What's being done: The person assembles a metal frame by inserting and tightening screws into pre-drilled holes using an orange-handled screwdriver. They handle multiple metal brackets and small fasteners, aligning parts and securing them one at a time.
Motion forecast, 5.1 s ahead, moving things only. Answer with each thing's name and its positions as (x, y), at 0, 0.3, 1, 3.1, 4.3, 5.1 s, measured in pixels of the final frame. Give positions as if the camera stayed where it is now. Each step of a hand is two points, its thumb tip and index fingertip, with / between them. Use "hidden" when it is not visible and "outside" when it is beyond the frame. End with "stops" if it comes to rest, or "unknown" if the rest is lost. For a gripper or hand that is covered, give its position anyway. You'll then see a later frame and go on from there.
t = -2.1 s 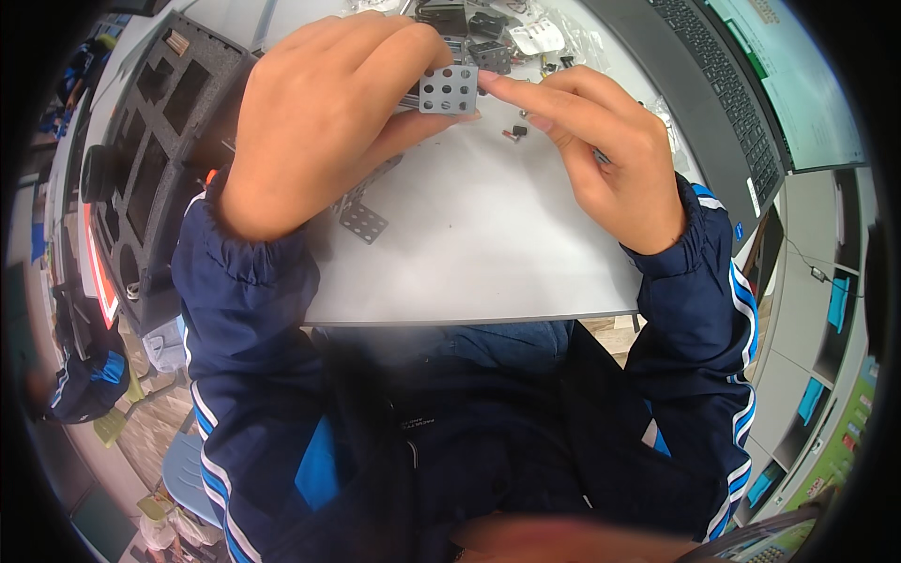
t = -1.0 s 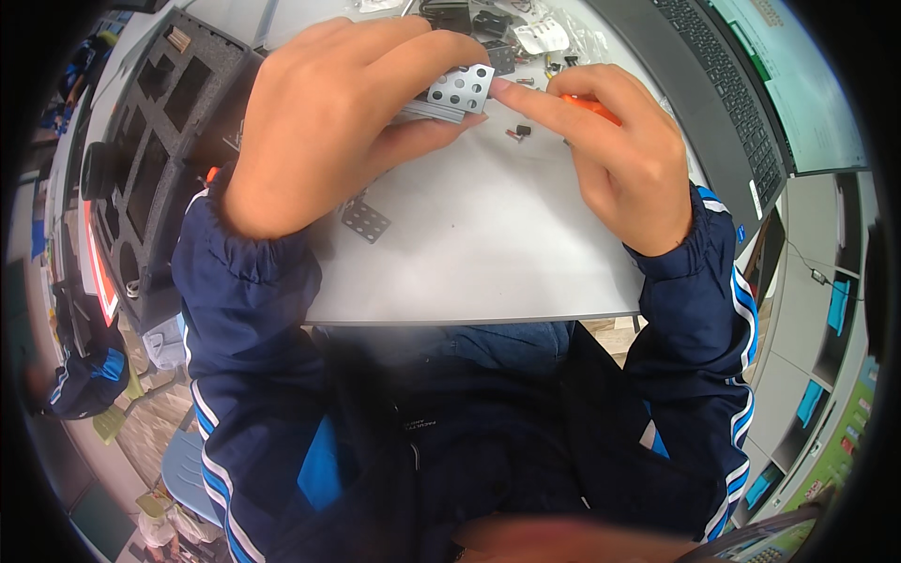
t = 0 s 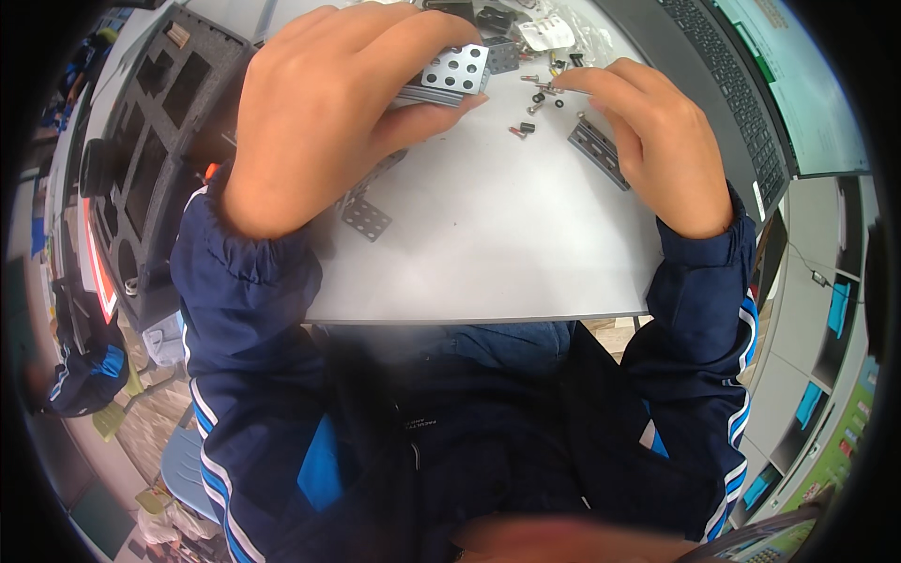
orange-handled screwdriver: hidden hidden hidden hidden (595, 164) (653, 98)
silver beam with perforated angle bracket: (435, 82) (428, 84) (428, 84) (437, 82) (403, 107) (529, 234)
metal beam with dark flat perforated plate: hidden hidden hidden hidden (506, 105) (553, 13)
left hand: (453, 94)/(467, 36) (449, 96)/(459, 39) (445, 97)/(459, 39) (453, 94)/(472, 36) (471, 151)/(462, 48) (521, 251)/(554, 210)
right hand: (615, 108)/(567, 80) (625, 106)/(571, 81) (617, 104)/(569, 78) (621, 106)/(579, 80) (541, 139)/(547, 99) (603, 63)/(607, 27)

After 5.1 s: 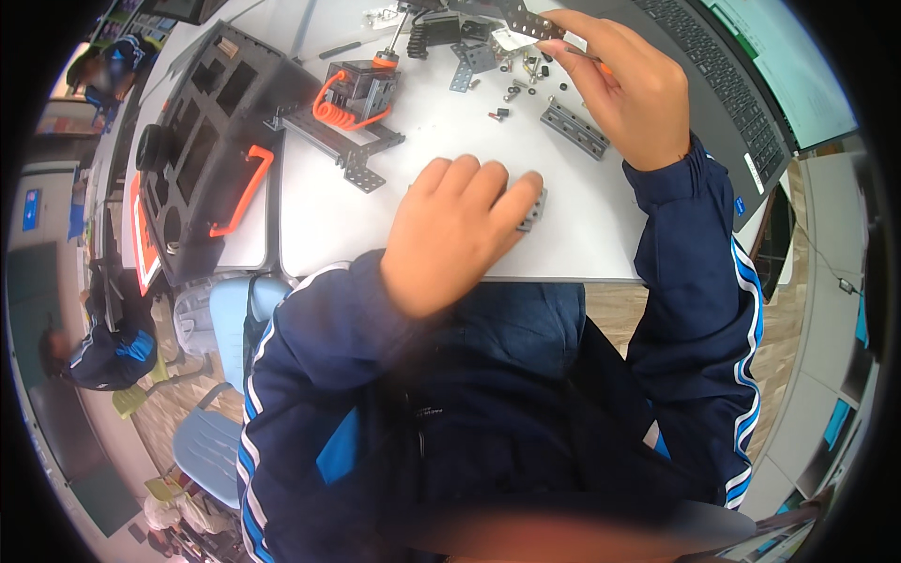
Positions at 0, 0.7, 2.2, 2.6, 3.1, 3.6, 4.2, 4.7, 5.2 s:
orange-handled screwdriver: (602, 68) (614, 55) (603, 77) (570, 71) (570, 83) (571, 96) (538, 87) (547, 87) (522, 86)
silver beam with perforated angle bracket: (518, 208) (512, 180) (475, 184) stops
metal beam with dark flat perforated plate: (504, 14) (490, 36) (474, 63) (476, 67) (475, 69) (485, 78) (473, 89) (469, 72) (463, 83)
left hand: (511, 223)/(532, 179) (536, 220)/(531, 154) (453, 81)/(463, 33) (453, 85)/(464, 37) (455, 86)/(465, 40) (449, 99)/(474, 44) (435, 103)/(445, 73) (462, 87)/(434, 78) (459, 72)/(435, 96)
right hand: (553, 47)/(550, 16) (552, 46)/(550, 21) (559, 68)/(541, 61) (567, 55)/(548, 75) (559, 65)/(539, 76) (559, 68)/(550, 120) (542, 96)/(536, 80) (544, 94)/(531, 77) (553, 97)/(526, 84)

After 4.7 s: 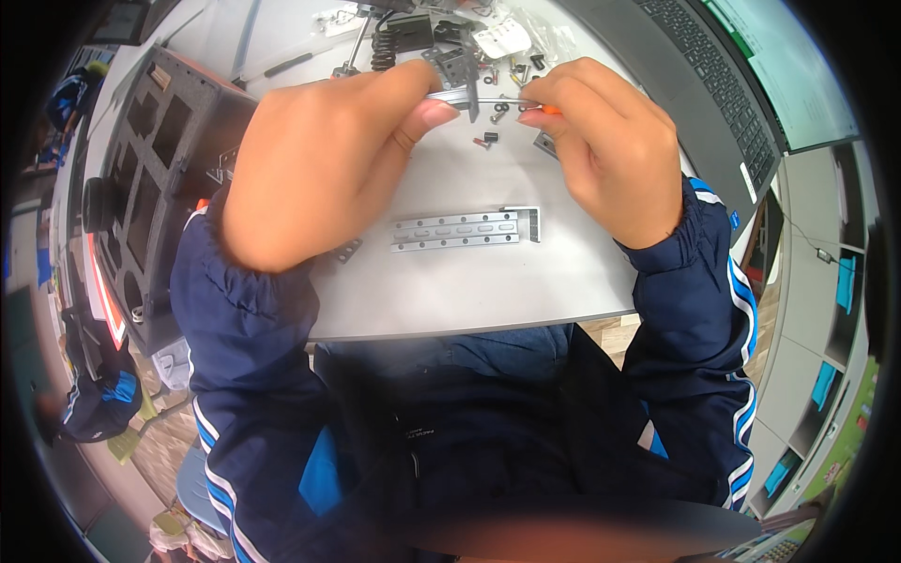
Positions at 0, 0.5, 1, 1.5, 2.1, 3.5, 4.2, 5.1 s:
orange-handled screwdriver: (546, 108) (515, 106) (608, 101) (599, 107) (571, 101) (566, 105) (529, 106) (591, 99)
metal beam with dark flat perforated plate: (455, 96) (446, 108) (444, 110) (440, 65) (456, 80) (458, 87) (452, 103) (446, 101)
left hand: (447, 116)/(410, 104) (443, 97)/(410, 124) (443, 88)/(412, 132) (403, 84)/(422, 47) (398, 97)/(443, 47) (383, 91)/(427, 67) (425, 100)/(419, 99) (415, 88)/(416, 89)
right hand: (540, 115)/(528, 97) (549, 117)/(522, 106) (550, 115)/(522, 93) (555, 84)/(538, 80) (563, 87)/(539, 90) (540, 106)/(531, 86) (541, 113)/(534, 97) (560, 108)/(505, 93)

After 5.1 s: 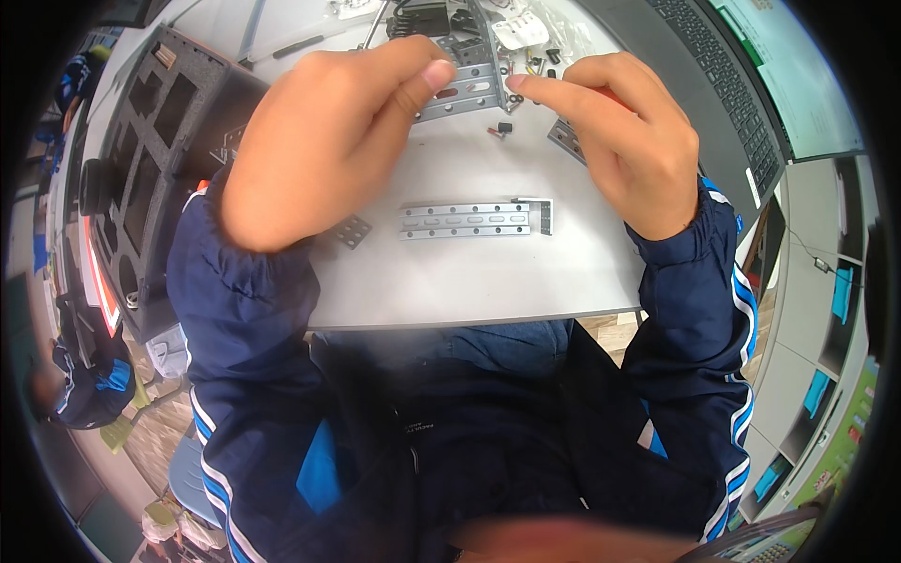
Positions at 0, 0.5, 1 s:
orange-handled screwdriver: (608, 96) (615, 75) (588, 57)
metal beam with dark flat perforated plate: (463, 89) (478, 56) (449, 33)
left hand: (433, 73)/(433, 75) (443, 64)/(453, 36) (378, 63)/(415, 9)
right hand: (575, 103)/(524, 84) (569, 81)/(553, 62) (595, 67)/(581, 37)

